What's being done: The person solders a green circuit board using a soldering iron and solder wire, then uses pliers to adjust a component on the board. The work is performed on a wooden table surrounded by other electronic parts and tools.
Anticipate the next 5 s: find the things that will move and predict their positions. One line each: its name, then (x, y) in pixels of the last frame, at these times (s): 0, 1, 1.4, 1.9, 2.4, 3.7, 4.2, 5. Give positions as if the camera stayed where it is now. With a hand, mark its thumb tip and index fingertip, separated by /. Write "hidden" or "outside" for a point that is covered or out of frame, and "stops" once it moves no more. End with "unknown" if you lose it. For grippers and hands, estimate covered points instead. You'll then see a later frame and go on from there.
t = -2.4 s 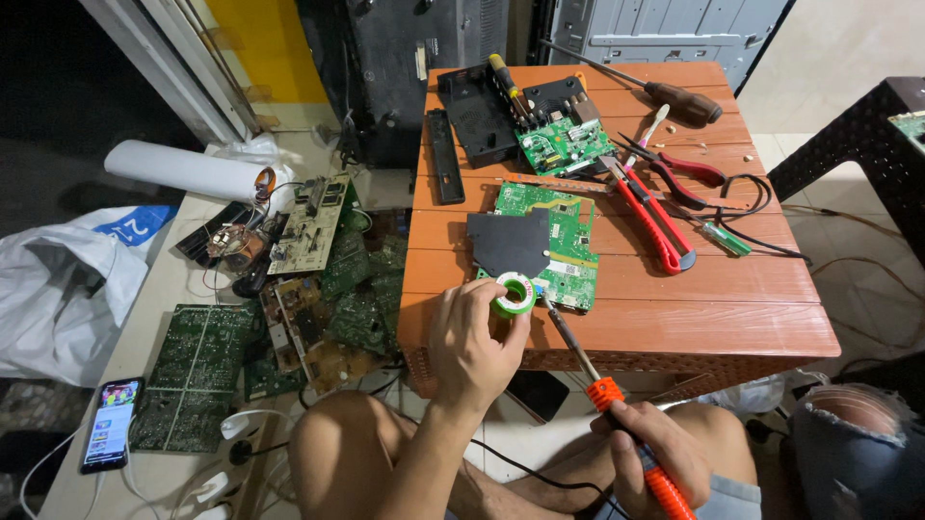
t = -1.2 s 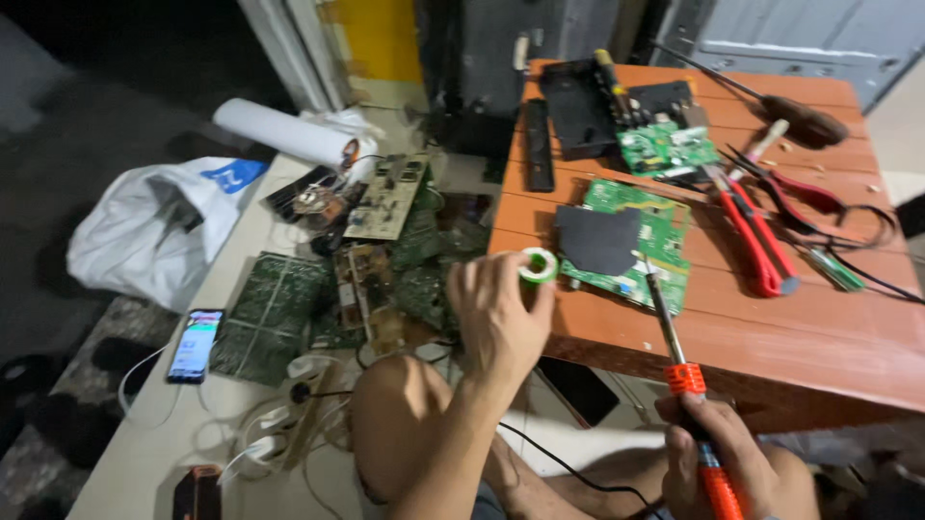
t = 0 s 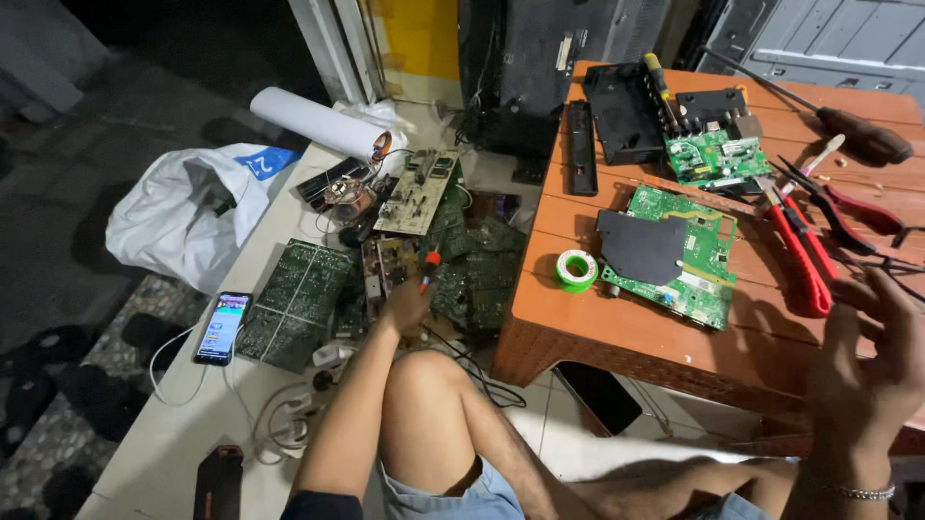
red utility knife: (799, 250) (810, 250) (844, 244) (877, 234) (843, 249) (864, 267) (852, 277) (858, 281)
left hand: (436, 285)/(424, 301) (431, 291)/(424, 291) (442, 237)/(434, 226) (652, 344)/(658, 287) (687, 331)/(711, 235) (690, 297)/(682, 235) stops
right hand: (852, 305)/(871, 270) (815, 283)/(836, 243) (858, 291)/(879, 256) (863, 259)/(914, 238) (824, 269)/(852, 246) (745, 291)/(743, 278) (739, 296)/(726, 276) (739, 293)/(734, 277)

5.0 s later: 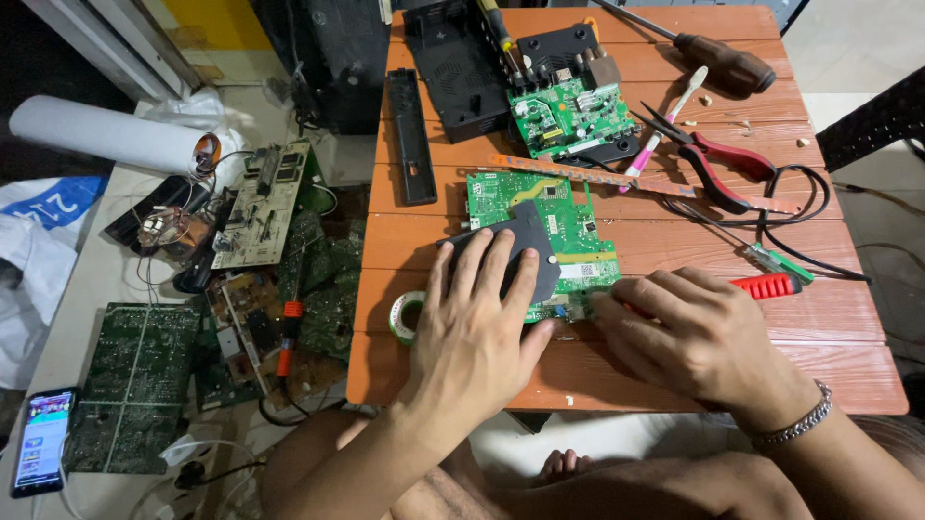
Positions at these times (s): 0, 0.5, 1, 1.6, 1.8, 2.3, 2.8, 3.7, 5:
red utility knife: (730, 290) (726, 289) (730, 290) (733, 289) (726, 290) (732, 290) (732, 289) (660, 465) (646, 453)
left hand: (552, 322)/(532, 253) (554, 322)/(531, 252) (555, 321)/(532, 254) (555, 320)/(532, 253) (552, 322)/(532, 253) (555, 320)/(532, 252) (555, 320)/(533, 252) (558, 322)/(554, 279) (560, 321)/(553, 280)
right hand: (603, 322)/(594, 301) (602, 318)/(585, 295) (601, 316)/(586, 293) (605, 319)/(593, 298) (599, 318)/(585, 291) (603, 317)/(595, 303) (603, 321)/(597, 303) (606, 337)/(610, 312) (598, 336)/(608, 315)

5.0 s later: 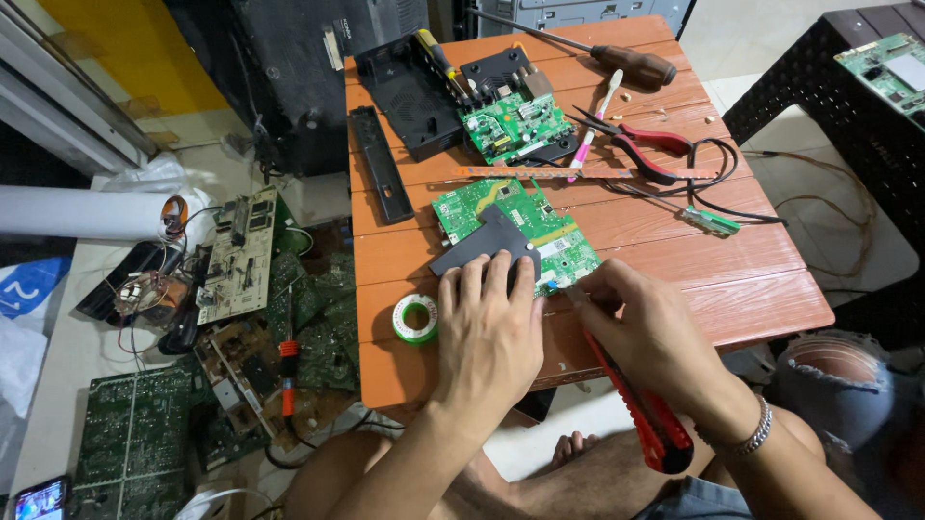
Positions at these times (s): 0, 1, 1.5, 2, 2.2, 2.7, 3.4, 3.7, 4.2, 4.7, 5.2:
red utility knife: (634, 399) (628, 403) (640, 314) (653, 215) (647, 208) (650, 211) (653, 213) (651, 214) (652, 215) stops
left hand: (539, 297)/(527, 264) (538, 296)/(527, 265) (532, 299)/(527, 266) (520, 306)/(524, 273) stops
right hand: (575, 307)/(579, 288) (575, 308)/(577, 291) (617, 281)/(610, 273) (554, 270)/(541, 272) (551, 270)/(538, 269) (555, 270)/(544, 271) (559, 271)/(550, 275) (560, 273)/(547, 273) (559, 271)/(544, 271) (557, 275)/(543, 270) (562, 276)/(551, 276)

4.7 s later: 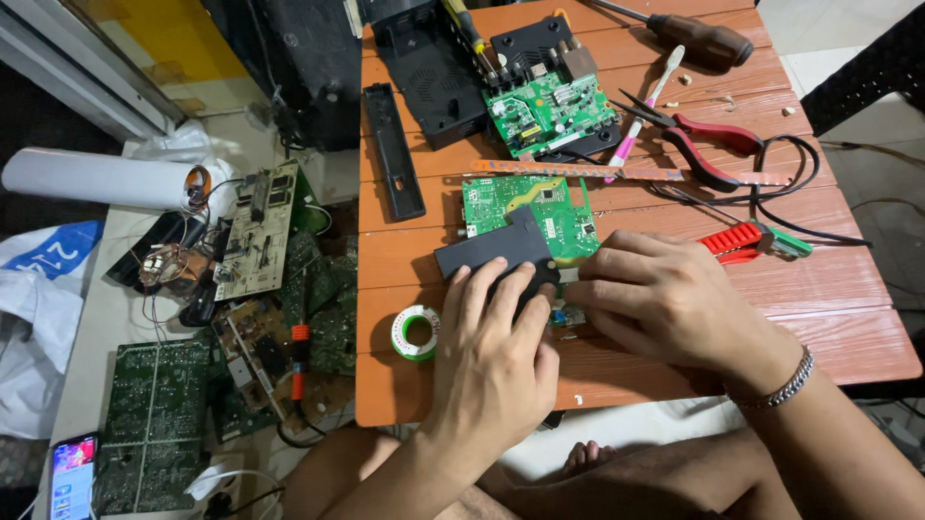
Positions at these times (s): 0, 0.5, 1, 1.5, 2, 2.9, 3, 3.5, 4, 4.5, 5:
red utility knife: (708, 244) (712, 245) (716, 246) (715, 245) (718, 248) (717, 250) (715, 250) (721, 247) (719, 248) (767, 260) (749, 256)
left hand: (538, 334)/(548, 289) (538, 333)/(549, 290) (540, 330)/(551, 290) (541, 334)/(551, 291) (541, 332)/(551, 292) (540, 335)/(550, 295) (541, 335)/(551, 292) (541, 335)/(552, 292) (539, 335)/(552, 292) (539, 326)/(553, 305) (557, 327)/(558, 317)
right hand: (579, 303)/(564, 294) (585, 305)/(572, 301) (587, 304)/(575, 301) (589, 304)/(582, 306) (582, 302)/(580, 299) (587, 290)/(573, 292) (585, 298)/(569, 294) (586, 301)/(574, 297) (586, 306)/(573, 300) (611, 255)/(615, 255) (588, 298)/(571, 272)

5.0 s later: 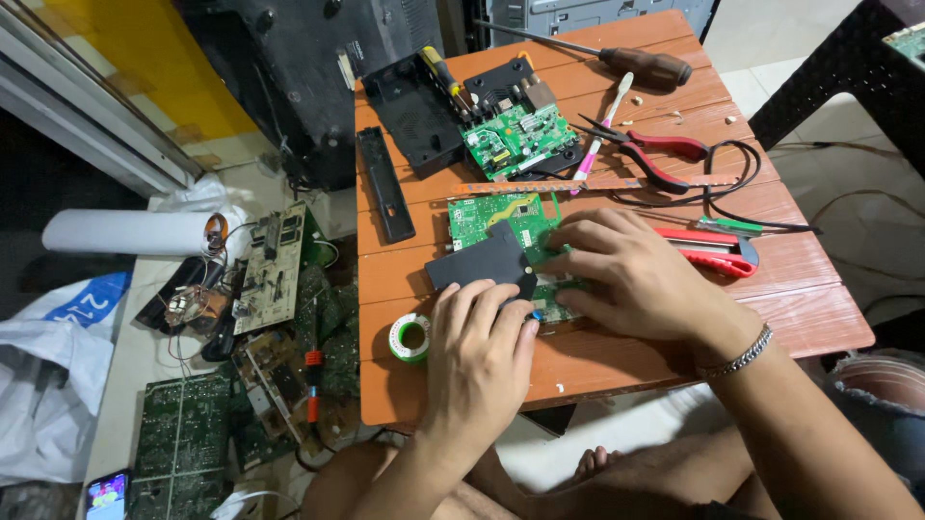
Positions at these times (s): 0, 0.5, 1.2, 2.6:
red utility knife: (687, 248) (687, 248) (687, 248) (631, 363)
left hand: (529, 320)/(528, 311) (527, 314)/(530, 307) (528, 310)/(542, 306) (544, 333)/(545, 306)
right hand: (554, 293)/(538, 271) (545, 309)/(537, 274) (543, 306)/(529, 275) (640, 397)/(634, 325)

